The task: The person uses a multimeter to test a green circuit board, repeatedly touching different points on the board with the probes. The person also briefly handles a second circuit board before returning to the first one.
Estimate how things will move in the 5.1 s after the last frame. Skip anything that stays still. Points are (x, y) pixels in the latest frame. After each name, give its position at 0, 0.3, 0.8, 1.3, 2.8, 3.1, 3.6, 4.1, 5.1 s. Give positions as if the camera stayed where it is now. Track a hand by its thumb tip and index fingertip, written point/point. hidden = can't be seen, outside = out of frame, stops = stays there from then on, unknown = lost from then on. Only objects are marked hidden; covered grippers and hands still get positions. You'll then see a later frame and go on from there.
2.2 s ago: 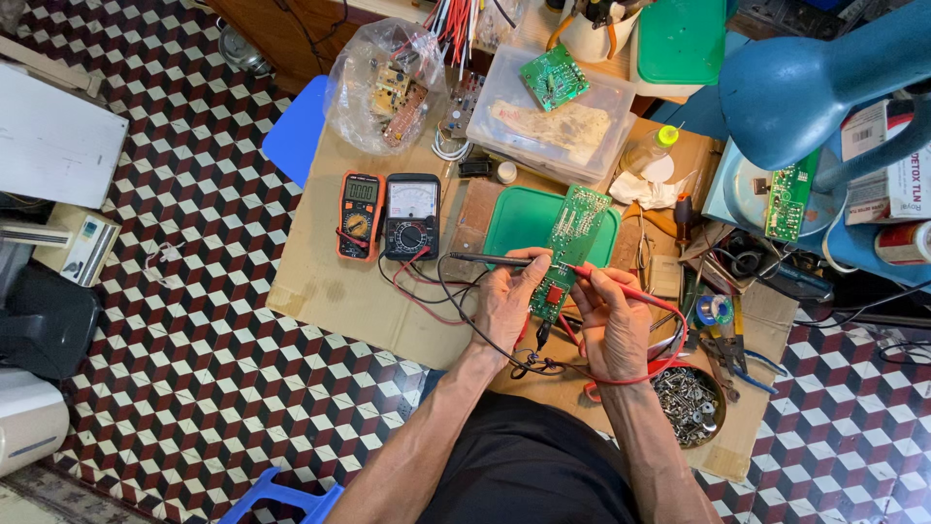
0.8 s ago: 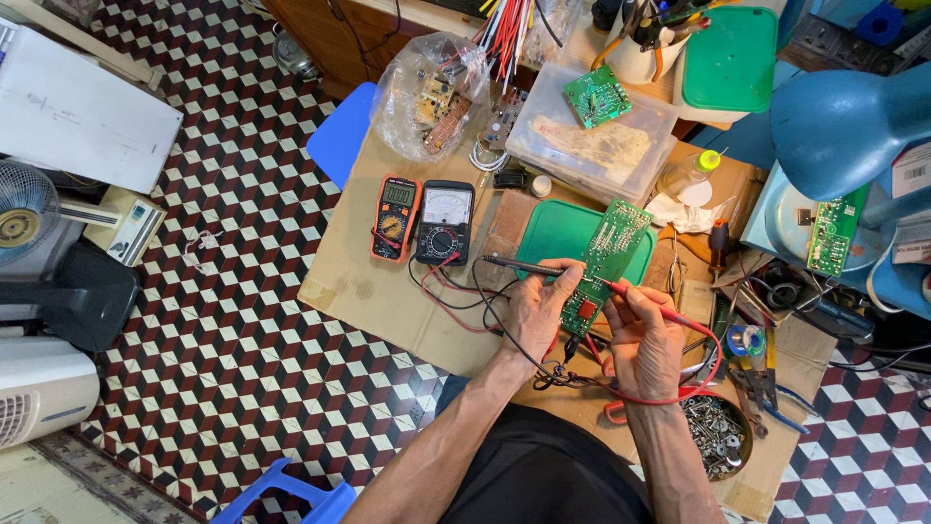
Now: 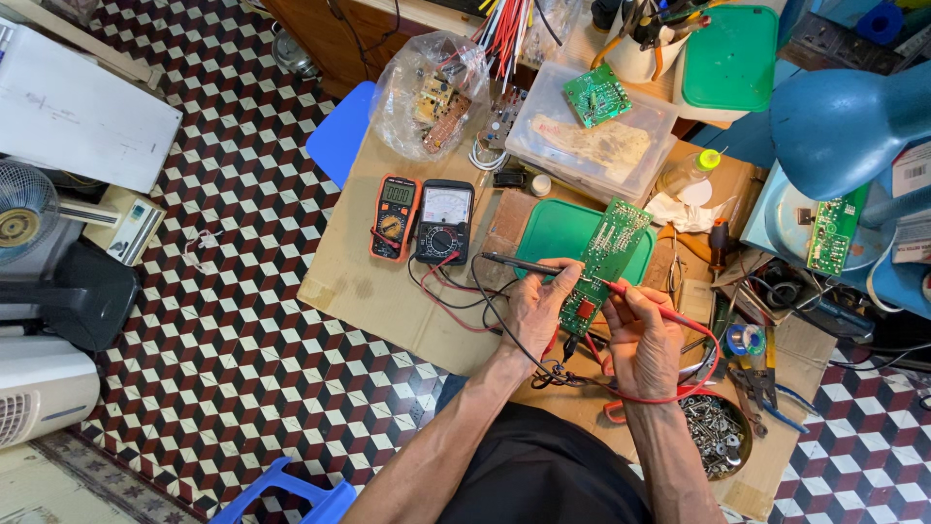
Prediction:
orange digital multimeter: (393, 218) (393, 218) (393, 218) (393, 218) (425, 239) (400, 246) (334, 172) (417, 224) (410, 238)
black test probe: (521, 263) (522, 263) (509, 255) (384, 325) (351, 294) stops
red test probe: (640, 300) (642, 300) (638, 277) (649, 286) (423, 274) stops
left hand: (573, 269)/(577, 268) (574, 269)/(578, 270) (560, 253)/(563, 254) (408, 311)/(411, 298) (417, 226)/(415, 231) (388, 240)/(392, 236) (299, 191)/(300, 167) (410, 196)/(423, 196) (415, 214)/(431, 221)
right hand: (637, 295)/(641, 293) (637, 294)/(641, 292) (637, 274)/(639, 269) (641, 274)/(652, 269) (427, 321)/(439, 311) (390, 273)/(399, 273) (339, 219)/(356, 228) (401, 251)/(418, 247) (404, 268)/(405, 256)

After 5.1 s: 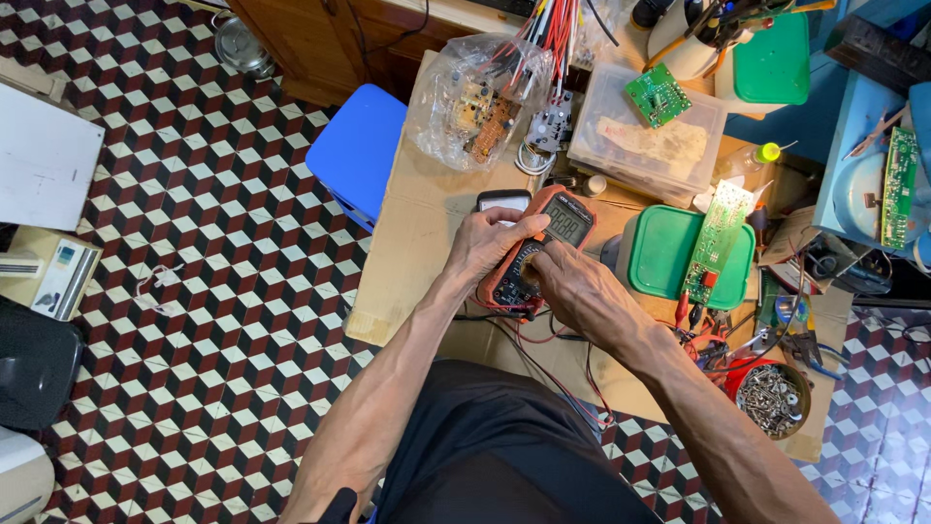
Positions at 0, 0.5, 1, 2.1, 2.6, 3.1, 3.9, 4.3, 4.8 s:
orange digital multimeter: (535, 250) (525, 239) (412, 189) (432, 238) stops
black test probe: (586, 338) (586, 338) (586, 338) hidden (531, 369) (722, 481) (752, 399) (768, 355) (722, 247)
red test probe: hidden hidden hidden hidden hidden (726, 472) (788, 359) (622, 315) (633, 247)
left hand: (539, 224)/(526, 225) (504, 202)/(519, 212) (380, 163)/(416, 165) (538, 364)/(539, 314) (488, 208)/(519, 211) (400, 197)/(416, 193) (769, 376)/(800, 327) (649, 298)/(636, 280) (676, 247)/(660, 236)
right hand: (540, 285)/(543, 272) (571, 269)/(571, 243) (471, 336)/(474, 327) (539, 286)/(527, 304) (553, 337)/(541, 335) (713, 473)/(705, 469) (770, 450)/(748, 424) (840, 365)/(870, 340) (772, 253)/(771, 245)

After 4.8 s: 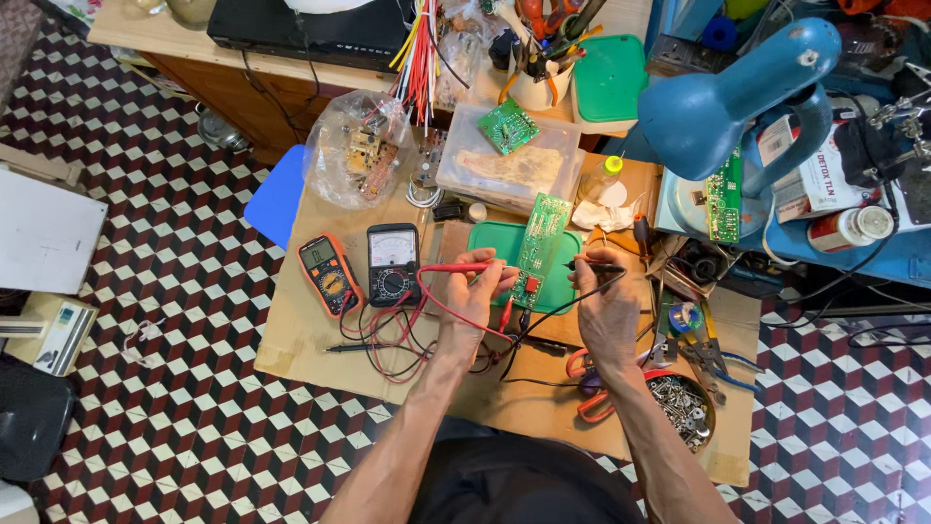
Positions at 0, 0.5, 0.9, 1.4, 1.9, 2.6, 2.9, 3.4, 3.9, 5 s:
red test probe: (460, 268) (489, 265) (489, 263) (480, 261) stops
left hand: (494, 265)/(491, 257) (516, 265)/(513, 264) (518, 264)/(515, 263) (515, 261)/(515, 265) (514, 259)/(514, 267) (512, 258)/(513, 267) (512, 258)/(513, 266) (516, 256)/(517, 259) stops
right hand: (581, 265)/(588, 258) (579, 270)/(583, 264) (566, 265)/(569, 261) (569, 265)/(571, 264) (568, 267)/(569, 266) (566, 267)/(567, 266) (565, 268)/(566, 268) (573, 264)/(575, 263) stops

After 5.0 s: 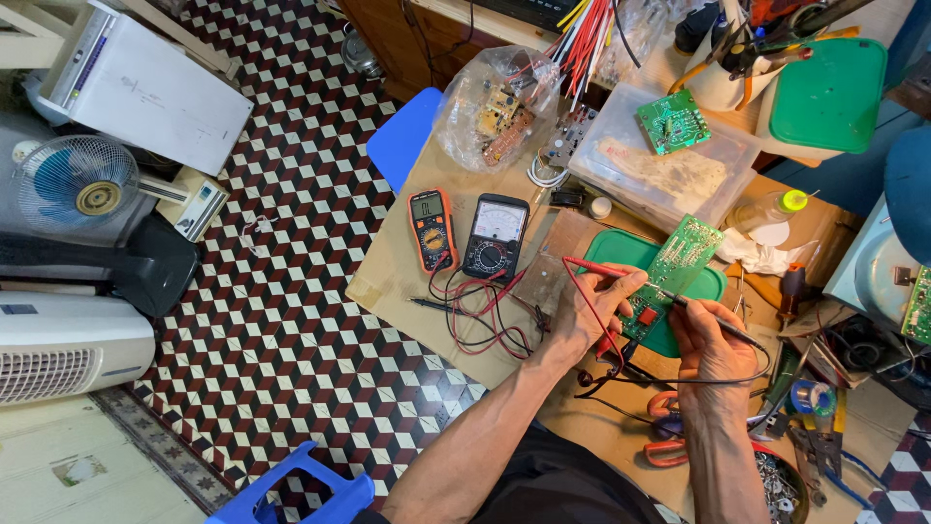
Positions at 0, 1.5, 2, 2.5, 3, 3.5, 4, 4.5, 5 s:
black test probe: (716, 319) (444, 362) (374, 297) (354, 317) (359, 315) (358, 316) (362, 317) (408, 308) (691, 451)
red test probe: (598, 268) (419, 354) (347, 296) (331, 313) hidden hidden hidden (414, 284) (512, 367)
left hand: (642, 279)/(641, 278) (426, 316)/(451, 317) (350, 267)/(362, 271) (340, 283)/(351, 291) (352, 280)/(364, 290) (359, 282)/(368, 294) (363, 280)/(371, 293) (401, 264)/(409, 274) (530, 325)/(551, 309)
right hand: (699, 309)/(704, 304) (429, 372)/(425, 347) (428, 287)/(420, 267) (445, 259)/(443, 251) (449, 257)/(453, 251) (446, 266)/(447, 258) (461, 273)/(460, 264) (438, 275)/(444, 280) (720, 416)/(746, 393)

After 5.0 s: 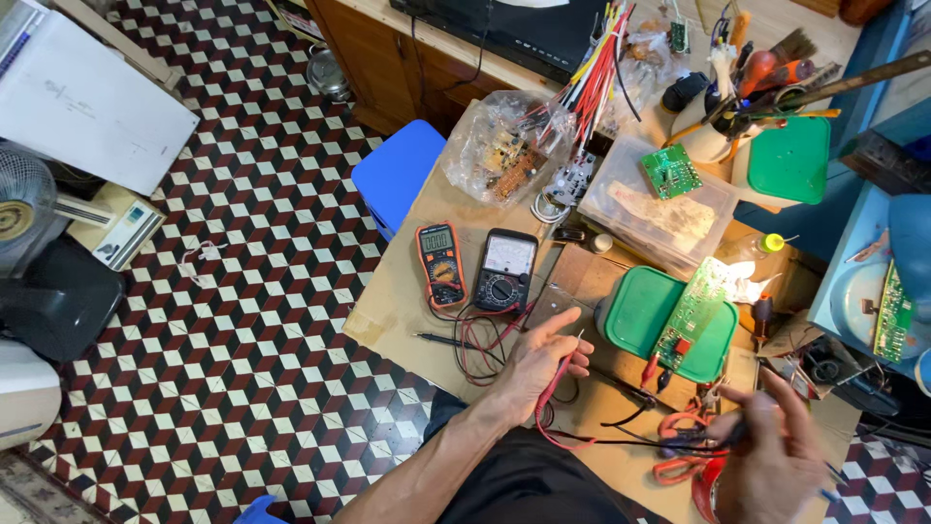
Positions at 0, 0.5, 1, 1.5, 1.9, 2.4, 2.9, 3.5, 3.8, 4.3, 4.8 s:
black test probe: (739, 429) (852, 401) (776, 362) (745, 340) (738, 333) (734, 323) stops
red test probe: (556, 378) (668, 447) (595, 360) (612, 310) (611, 305) (615, 294) (623, 291) (615, 287) stops
left hand: (572, 336)/(583, 319) (671, 433)/(690, 392) (639, 363)/(641, 350) (655, 313)/(644, 305) (652, 309)/(640, 305) (657, 295)/(647, 295) (665, 293)/(653, 291) (657, 290)/(645, 291) (656, 293)/(646, 295) (657, 303)/(650, 300) (655, 302)/(649, 300)
right hand: (760, 395)/(774, 372) (849, 392)/(827, 374) (782, 363)/(755, 341) (727, 331)/(720, 322) (722, 325)/(717, 319) (716, 314)/(716, 307) (713, 309)/(710, 302) (714, 309)/(710, 302) (715, 312)/(711, 305) (705, 315)/(703, 308) (703, 315)/(700, 310)

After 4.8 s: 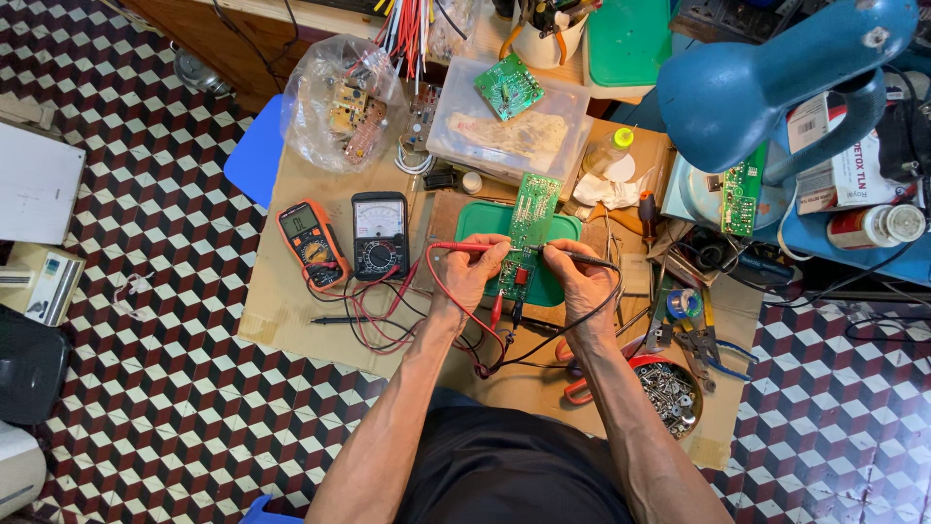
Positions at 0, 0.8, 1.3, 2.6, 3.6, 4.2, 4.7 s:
red test probe: (465, 246) (466, 245) (481, 236) (458, 246) (460, 257) stops
left hand: (505, 247)/(507, 245) (506, 246)/(507, 246) (513, 239)/(514, 236) (498, 249)/(494, 231) (500, 254)/(498, 245) (503, 260)/(493, 253) (503, 259)/(500, 254)

